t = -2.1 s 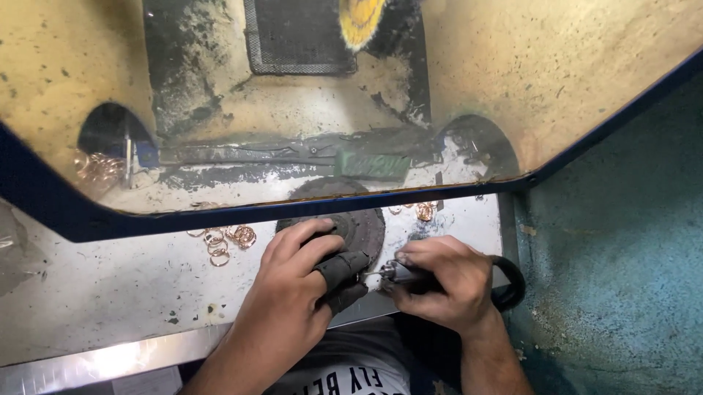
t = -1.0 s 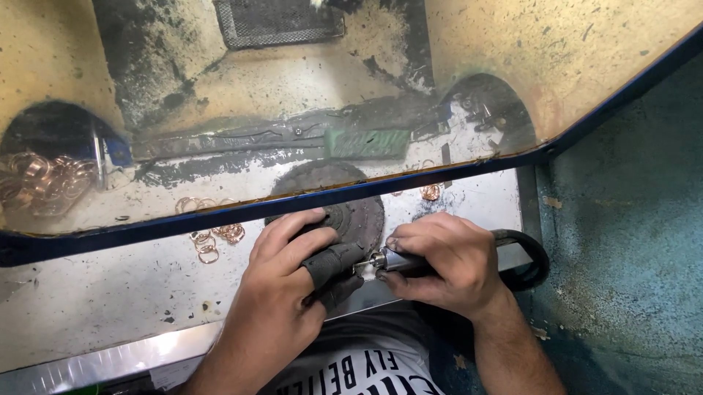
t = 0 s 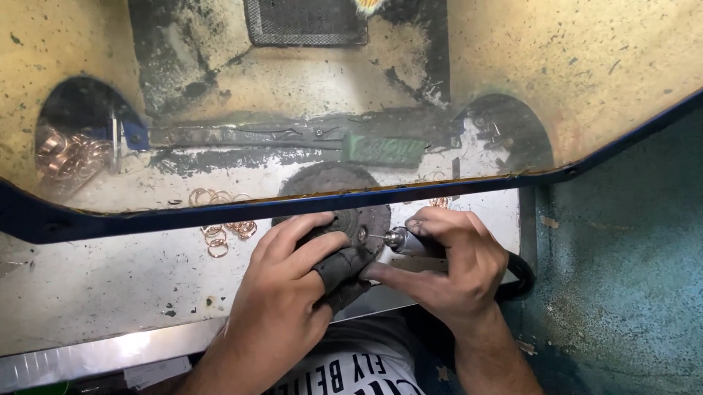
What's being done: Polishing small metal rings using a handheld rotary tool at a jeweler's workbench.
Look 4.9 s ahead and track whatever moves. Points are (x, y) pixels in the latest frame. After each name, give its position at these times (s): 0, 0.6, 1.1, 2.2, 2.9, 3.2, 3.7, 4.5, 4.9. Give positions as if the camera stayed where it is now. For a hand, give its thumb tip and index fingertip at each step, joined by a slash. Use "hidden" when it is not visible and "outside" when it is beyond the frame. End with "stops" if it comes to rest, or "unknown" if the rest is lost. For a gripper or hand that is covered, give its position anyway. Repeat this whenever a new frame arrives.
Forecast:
handheld rotary tool: (413, 242) (419, 268) (403, 266) stops
left hand: (315, 291)/(330, 284) (319, 292)/(334, 282) (316, 295)/(330, 285) (320, 294)/(331, 286) (322, 295)/(323, 293) (323, 293)/(333, 286) (319, 295)/(321, 297) (315, 299)/(326, 292) (316, 297)/(327, 289)
right hand: (362, 272)/(420, 227) (393, 275)/(417, 252) (382, 277)/(405, 248) stops

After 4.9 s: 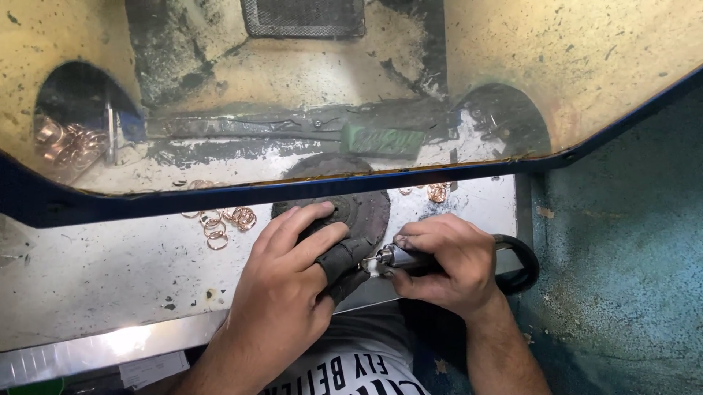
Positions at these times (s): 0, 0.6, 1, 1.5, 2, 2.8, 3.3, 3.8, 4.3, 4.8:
handheld rotary tool: (406, 256) (406, 256) (448, 250) (457, 247) (459, 251) (457, 253) (454, 250) (452, 250) (455, 243) (459, 240)
small copper ring: (361, 264) (362, 265) (362, 264) (362, 264) (364, 276) (248, 224) hidden hidden hidden hidden
left hand: (317, 288)/(328, 279) (319, 292)/(320, 292) (330, 282)/(344, 264) (371, 283)/(348, 256) (368, 297)/(350, 251) (252, 267)/(219, 217) (257, 287)/(229, 243) (256, 299)/(253, 267) (246, 305)/(250, 278) (267, 331)/(257, 292)
right hand: (385, 267)/(406, 239) (384, 266)/(405, 241) (418, 264)/(459, 239) (427, 252)/(459, 228) (431, 259)/(462, 237) (428, 256)/(459, 232) (424, 255)/(456, 232) (423, 250)/(455, 228) (439, 238)/(464, 226) (438, 242)/(467, 218)

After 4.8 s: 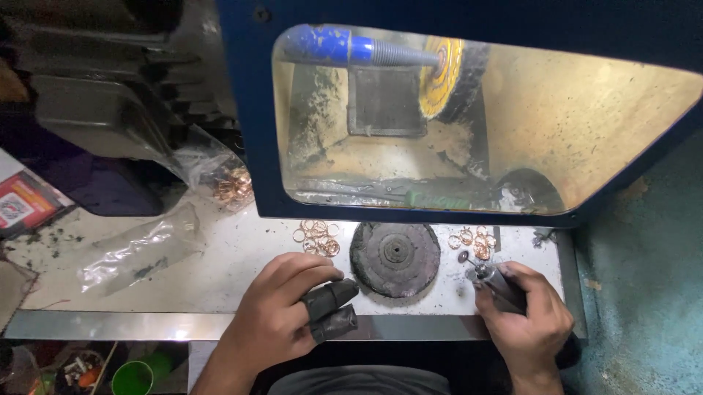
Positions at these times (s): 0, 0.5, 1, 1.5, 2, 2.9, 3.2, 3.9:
handheld rotary tool: (499, 285) (522, 261) (508, 240) (491, 268) (434, 271) (435, 267) (437, 267) (441, 280)
left hand: (343, 315)/(340, 286) (328, 313)/(333, 292) (320, 299)/(331, 294) (332, 318)/(330, 296) (347, 339)/(339, 321) (340, 338)/(330, 320) (346, 336)/(335, 315) (360, 340)/(341, 314)
right hand: (479, 284)/(506, 268) (505, 264)/(522, 240) (498, 244)/(517, 246) (469, 277)/(478, 252) (419, 283)/(424, 256) (426, 284)/(421, 252) (430, 285)/(423, 252) (421, 288)/(426, 262)

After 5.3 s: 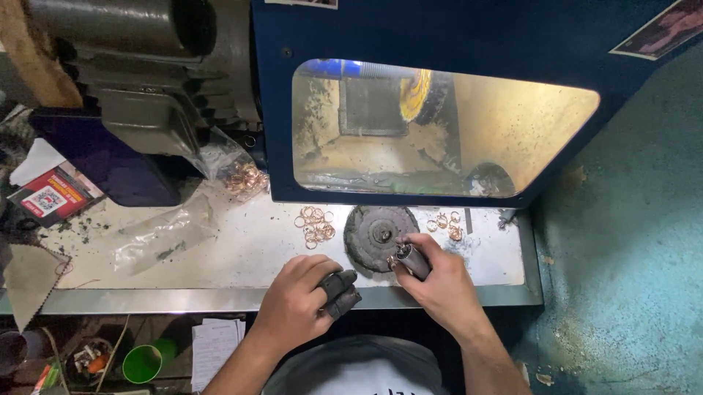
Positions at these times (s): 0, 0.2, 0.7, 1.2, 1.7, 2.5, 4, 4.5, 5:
handheld rotary tool: (413, 260) (414, 259) (412, 261) (413, 245) (423, 288) (471, 185) stops
small copper ring: (392, 261) (394, 260) (392, 260) (393, 247) stops
dark finger guards: hidden hidden hidden (336, 286) (385, 283) (359, 288) (501, 232) (504, 232) (506, 229)
left hand: (354, 299)/(337, 282) (350, 298)/(334, 284) (357, 298)/(342, 277) (326, 291)/(326, 285) (388, 288)/(392, 271) (379, 295)/(374, 282) (241, 356)/(190, 347) (236, 356)/(185, 356) (229, 357)/(191, 363)
right hand: (396, 269)/(397, 244) (396, 267)/(398, 241) (397, 267)/(398, 242) (401, 253)/(405, 224) (401, 295)/(417, 250) (475, 197)/(483, 175) (498, 248)/(494, 245) (504, 246)/(501, 242) (507, 245)/(502, 242)

